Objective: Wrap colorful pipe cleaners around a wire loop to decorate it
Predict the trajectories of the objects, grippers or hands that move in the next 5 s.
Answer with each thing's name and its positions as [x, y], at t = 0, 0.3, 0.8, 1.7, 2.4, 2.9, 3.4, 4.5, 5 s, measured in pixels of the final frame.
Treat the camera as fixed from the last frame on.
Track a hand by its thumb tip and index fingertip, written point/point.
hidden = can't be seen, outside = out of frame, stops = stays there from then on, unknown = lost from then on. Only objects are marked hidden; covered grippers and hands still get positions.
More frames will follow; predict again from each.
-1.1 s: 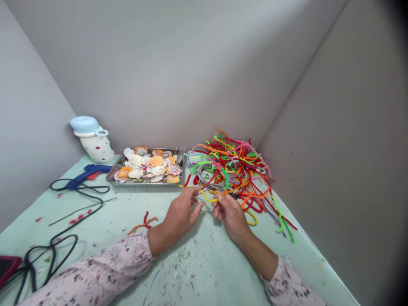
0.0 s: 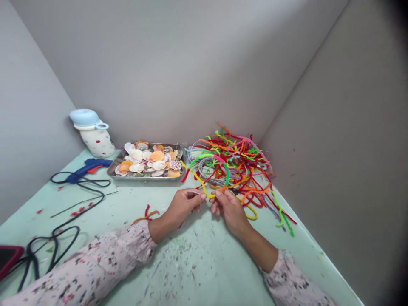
wire loop wrapped in colorful pipe cleaners: [217, 157] [215, 159] [212, 163] [207, 168] [206, 170] [206, 170] [205, 169] [201, 175] [203, 174]
yellow pipe cleaner: [200, 181] [198, 181] [199, 184] [201, 190] [201, 192] [201, 191] [200, 193] [191, 207] [189, 198]

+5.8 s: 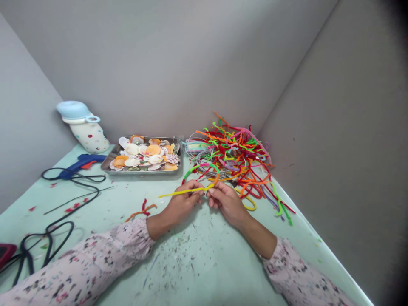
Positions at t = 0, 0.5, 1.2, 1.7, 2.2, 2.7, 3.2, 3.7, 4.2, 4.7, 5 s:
yellow pipe cleaner: [187, 191] [188, 195] [188, 195] [190, 187] [190, 195] [193, 207] [191, 210] [191, 210] [197, 213] stops
right hand: [210, 190]/[208, 189] [216, 182]/[213, 187] [215, 183]/[214, 189] [218, 181]/[216, 186] [217, 181]/[215, 186] [217, 181]/[216, 187] [215, 184]/[212, 188] stops

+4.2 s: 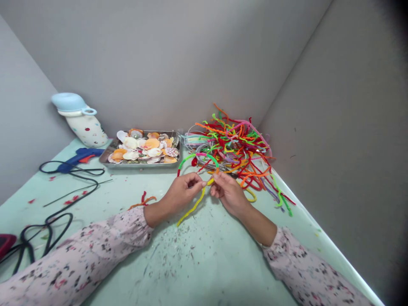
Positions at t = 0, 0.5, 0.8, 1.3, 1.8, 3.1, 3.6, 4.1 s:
yellow pipe cleaner: [196, 204] [197, 205] [198, 203] [208, 184] stops

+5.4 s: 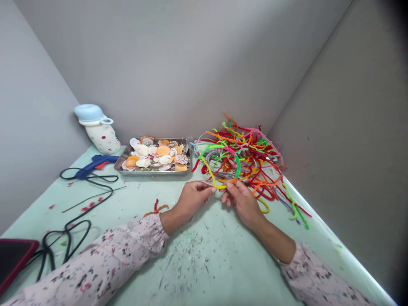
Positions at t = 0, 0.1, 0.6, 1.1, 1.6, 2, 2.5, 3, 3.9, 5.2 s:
wire loop wrapped in colorful pipe cleaners: [228, 149] [228, 149] [227, 151] [216, 158] [214, 163] [214, 167] [214, 168] [215, 167] stops
yellow pipe cleaner: [211, 173] [211, 173] [212, 173] [211, 176] [211, 180] [208, 173] [204, 176] [206, 175] [203, 179] [204, 190]

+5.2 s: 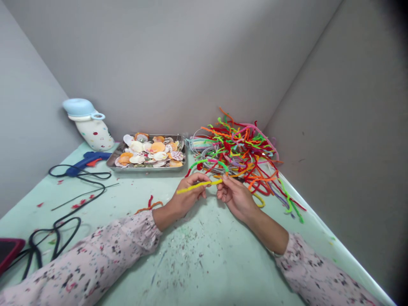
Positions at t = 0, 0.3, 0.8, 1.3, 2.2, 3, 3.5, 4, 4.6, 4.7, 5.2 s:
wire loop wrapped in colorful pipe cleaners: [210, 159] [210, 159] [209, 158] [209, 160] [207, 164] [206, 164] [205, 165] stops
yellow pipe cleaner: [198, 185] [199, 191] [198, 193] [199, 199] [208, 207] [207, 208] [204, 210] [206, 207] [214, 190] stops
left hand: [210, 183]/[211, 183] [211, 183]/[211, 184] [207, 178]/[207, 185] [213, 185]/[209, 190] [214, 188]/[211, 195] [213, 189]/[211, 194] [211, 190]/[211, 194] [211, 191]/[211, 194] [211, 192]/[211, 195] stops

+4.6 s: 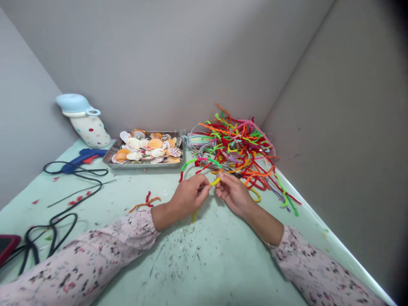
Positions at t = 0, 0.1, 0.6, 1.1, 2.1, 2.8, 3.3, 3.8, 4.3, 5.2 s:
wire loop wrapped in colorful pipe cleaners: [201, 160] [201, 160] [200, 159] [200, 158] [224, 139] [226, 138] [224, 144] [224, 141] [223, 141] [214, 150]
yellow pipe cleaner: [212, 184] [213, 185] [213, 185] [213, 185] [210, 173] [204, 173] [201, 168] [202, 166] [203, 166] [207, 166]
left hand: [208, 187]/[209, 189] [209, 189]/[209, 191] [208, 189]/[208, 191] [208, 190]/[209, 191] [202, 179]/[198, 167] [208, 179]/[207, 181] [203, 174]/[200, 185] [203, 174]/[199, 184] [204, 174]/[199, 183] [206, 176]/[203, 184]

